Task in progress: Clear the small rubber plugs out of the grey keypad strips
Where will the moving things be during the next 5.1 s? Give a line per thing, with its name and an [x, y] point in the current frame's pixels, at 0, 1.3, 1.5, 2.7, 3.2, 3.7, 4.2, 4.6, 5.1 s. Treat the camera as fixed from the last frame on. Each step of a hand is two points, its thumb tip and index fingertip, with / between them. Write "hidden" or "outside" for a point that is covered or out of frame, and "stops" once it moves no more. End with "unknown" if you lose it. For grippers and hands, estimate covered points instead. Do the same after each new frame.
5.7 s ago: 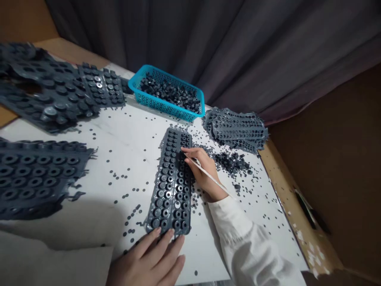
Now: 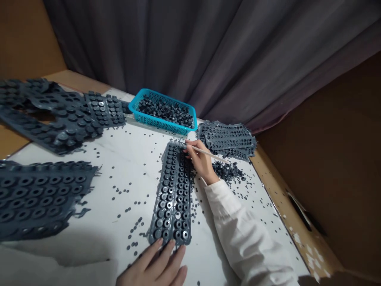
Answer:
thin white stick tool: [207, 153] outside outside [209, 257] outside [204, 249] [206, 243] [205, 261] [211, 236]
right hand: [187, 146]/[187, 148] [166, 248]/[159, 251] [167, 247]/[158, 251] [171, 242]/[167, 240] [166, 239]/[163, 238] [181, 213]/[175, 211] [168, 239]/[166, 236] [166, 241]/[164, 239] [187, 207]/[182, 205]

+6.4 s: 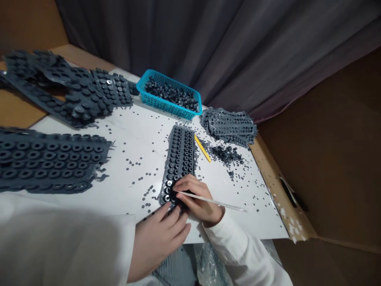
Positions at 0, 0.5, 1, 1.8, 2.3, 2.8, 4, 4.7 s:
thin white stick tool: [211, 201] [207, 213] [211, 203] [212, 195] [204, 200] [207, 179] [208, 188] [207, 175]
left hand: [180, 240]/[189, 224] [181, 244]/[189, 225] [181, 244]/[189, 225] [177, 253]/[190, 225] [179, 247]/[190, 225] [179, 247]/[189, 225] [179, 247]/[190, 226] [182, 240]/[190, 226]
right hand: [179, 194]/[175, 194] [176, 195]/[173, 194] [179, 192]/[175, 191] [182, 183]/[179, 182] [178, 178]/[174, 179] [180, 177]/[177, 176] [183, 168]/[177, 165] [181, 171]/[179, 171]

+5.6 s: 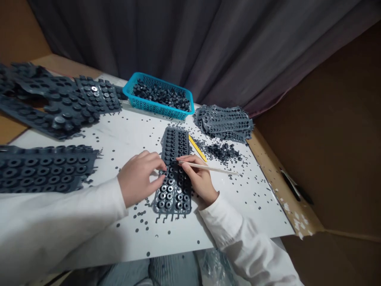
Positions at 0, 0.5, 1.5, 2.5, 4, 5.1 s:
thin white stick tool: [211, 168] [202, 172] [205, 183] [202, 172] [199, 171] [201, 166]
left hand: [164, 179]/[166, 179] [163, 174]/[163, 175] [165, 173]/[163, 176] [164, 162]/[164, 163] [164, 163]/[164, 161] [165, 165]/[167, 164]
right hand: [183, 163]/[181, 164] [175, 175]/[174, 176] [175, 179]/[171, 178] [175, 169]/[173, 169] [174, 163]/[171, 163] [175, 163]/[173, 162]

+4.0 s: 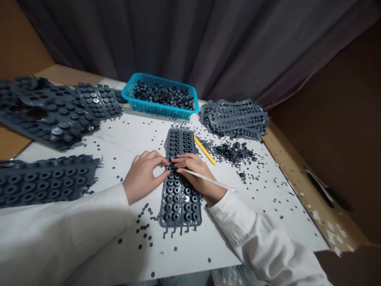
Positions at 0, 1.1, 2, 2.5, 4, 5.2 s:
thin white stick tool: [206, 178] [209, 172] [210, 166] [204, 173] [210, 151] [204, 168]
right hand: [177, 170]/[175, 169] [179, 170]/[177, 169] [182, 161]/[180, 160] [178, 164]/[174, 163] [183, 149]/[180, 148] [178, 155]/[175, 155]

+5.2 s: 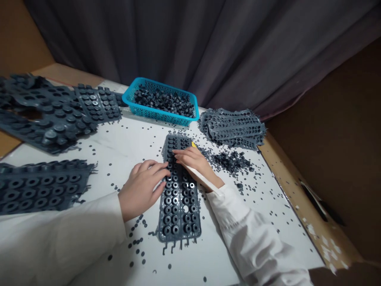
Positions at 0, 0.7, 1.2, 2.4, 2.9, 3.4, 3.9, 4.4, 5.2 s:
thin white stick tool: [202, 178] [204, 165] [200, 177] [204, 156] [198, 164] [197, 176] [204, 155] [201, 159] [201, 153]
right hand: [177, 163]/[173, 163] [176, 166]/[172, 164] [175, 166]/[171, 165] [178, 160]/[176, 160] [176, 163]/[172, 162] [175, 164]/[170, 165] [177, 155]/[175, 154] [176, 158]/[172, 157] [176, 153]/[173, 153]

